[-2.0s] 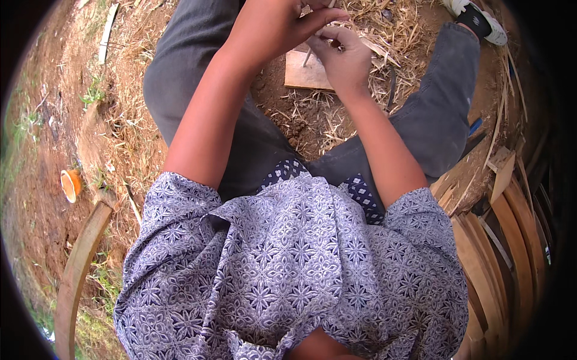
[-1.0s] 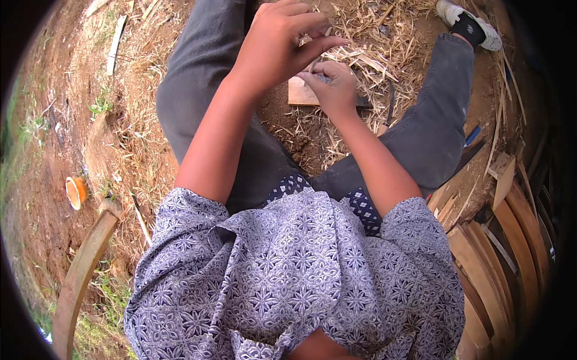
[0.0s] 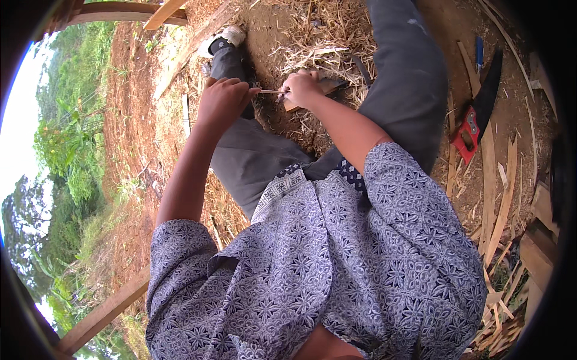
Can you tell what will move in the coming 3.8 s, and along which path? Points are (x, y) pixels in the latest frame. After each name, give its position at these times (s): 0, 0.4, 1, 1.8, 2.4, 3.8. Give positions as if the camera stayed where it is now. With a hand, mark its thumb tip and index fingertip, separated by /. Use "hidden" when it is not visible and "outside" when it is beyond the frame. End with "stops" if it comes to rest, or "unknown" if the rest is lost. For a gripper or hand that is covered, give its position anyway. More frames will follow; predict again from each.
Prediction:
thin wooden stick: (268, 92) (266, 86) (261, 87) (255, 81) (257, 80) (249, 81)
small folded piece of gray sandpaper: (281, 96) (283, 94) (286, 102) (271, 97) (282, 100) (257, 96)
left hand: (258, 91)/(241, 97) (254, 88)/(247, 86) (246, 93)/(241, 93) (243, 80)/(235, 81) (246, 79)/(238, 79) (240, 79)/(227, 85)
right hand: (287, 96)/(284, 94) (289, 97)/(287, 94) (293, 99)/(291, 96) (280, 96)/(282, 91) (286, 99)/(287, 94) (266, 94)/(269, 88)

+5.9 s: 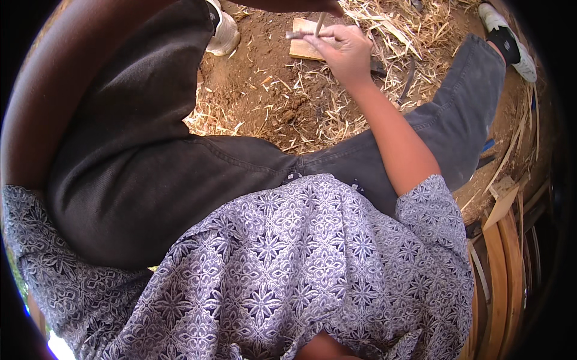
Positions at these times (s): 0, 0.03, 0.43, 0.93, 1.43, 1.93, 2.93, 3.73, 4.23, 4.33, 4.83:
thin wooden stick: (321, 20) (322, 21) (315, 31) (322, 18) (320, 20) (311, 17) (307, 16) (303, 31) (304, 11) (302, 31) (304, 37)
small folded piece of gray sandpaper: (299, 35) (300, 38) (299, 37) (298, 36) (288, 33) (288, 28) (283, 36) (278, 28) (275, 22) (273, 21) (264, 18)
left hand: (320, 6)/outside (321, 6)/outside (319, 7)/outside (339, 1)/outside (337, 4)/outside outside outside (309, 6)/outside (310, 2)/outside (305, 2)/outside outside
right hand: (308, 40)/(318, 33) (309, 42)/(318, 36) (311, 17)/(322, 8) (307, 44)/(317, 39) (305, 39)/(314, 33) (297, 36)/(310, 30) (297, 37)/(303, 33) (294, 11)/(303, 4) (291, 27)/(302, 18) (288, 10)/(298, 1) (289, 18)/(302, 9)

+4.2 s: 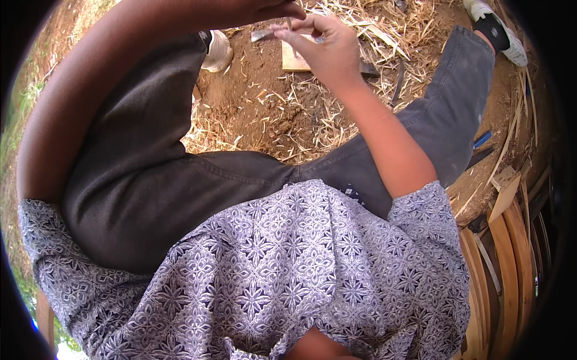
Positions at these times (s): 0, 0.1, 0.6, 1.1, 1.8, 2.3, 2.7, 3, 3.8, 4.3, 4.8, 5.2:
thin wooden stick: (289, 24) (289, 44) (292, 50) (288, 10) (295, 21) (308, 21) (304, 17) (309, 22) (301, 38) (298, 25) (292, 24) (296, 44)
small folded piece of gray sandpaper: (265, 35) (263, 35) (254, 32) (275, 45) (286, 46) (291, 46) (287, 38) (293, 45) (286, 44) (281, 43) (272, 37) (273, 35)
left hand: (294, 15)/outside (290, 15)/(256, 1) (287, 12)/(258, 5) (276, 31)/(260, 24) outside outside (316, 1)/outside (317, 2)/(306, 0) (314, 7)/(304, 3) (298, 9)/(287, 1) (293, 7)/(274, 0) (298, 13)/(281, 6)
right hand: (281, 39)/(291, 29) (276, 23)/(285, 14) (278, 31)/(289, 21) (285, 45)/(293, 42) (291, 44)/(299, 43) (292, 45)/(302, 43) (293, 39)/(303, 34) (296, 44)/(307, 39) (287, 31)/(298, 27) (287, 45)/(295, 40) (283, 41)/(291, 34) (278, 34)/(289, 28)

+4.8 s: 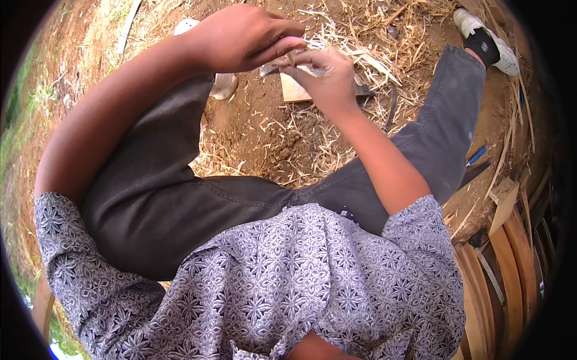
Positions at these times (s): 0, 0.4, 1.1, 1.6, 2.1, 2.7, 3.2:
thin wooden stick: (290, 58) (294, 78) (288, 65) (284, 55) (276, 45) (277, 46) (281, 53)
small folded piece of gray sandpaper: (272, 68) (273, 67) (276, 65) (271, 72) (275, 80) (274, 87) (273, 78)
left hand: (291, 43)/(273, 36) (295, 49)/(280, 41) (290, 48)/(276, 43) (286, 39)/(279, 33) (269, 40)/(273, 20) (248, 19)/(251, 14) (259, 25)/(257, 23)
right hand: (283, 73)/(290, 66) (278, 67)/(288, 61) (276, 68)/(287, 64) (279, 71)/(284, 69) (282, 81)/(287, 79) (283, 84)/(285, 74) (288, 81)/(287, 73)

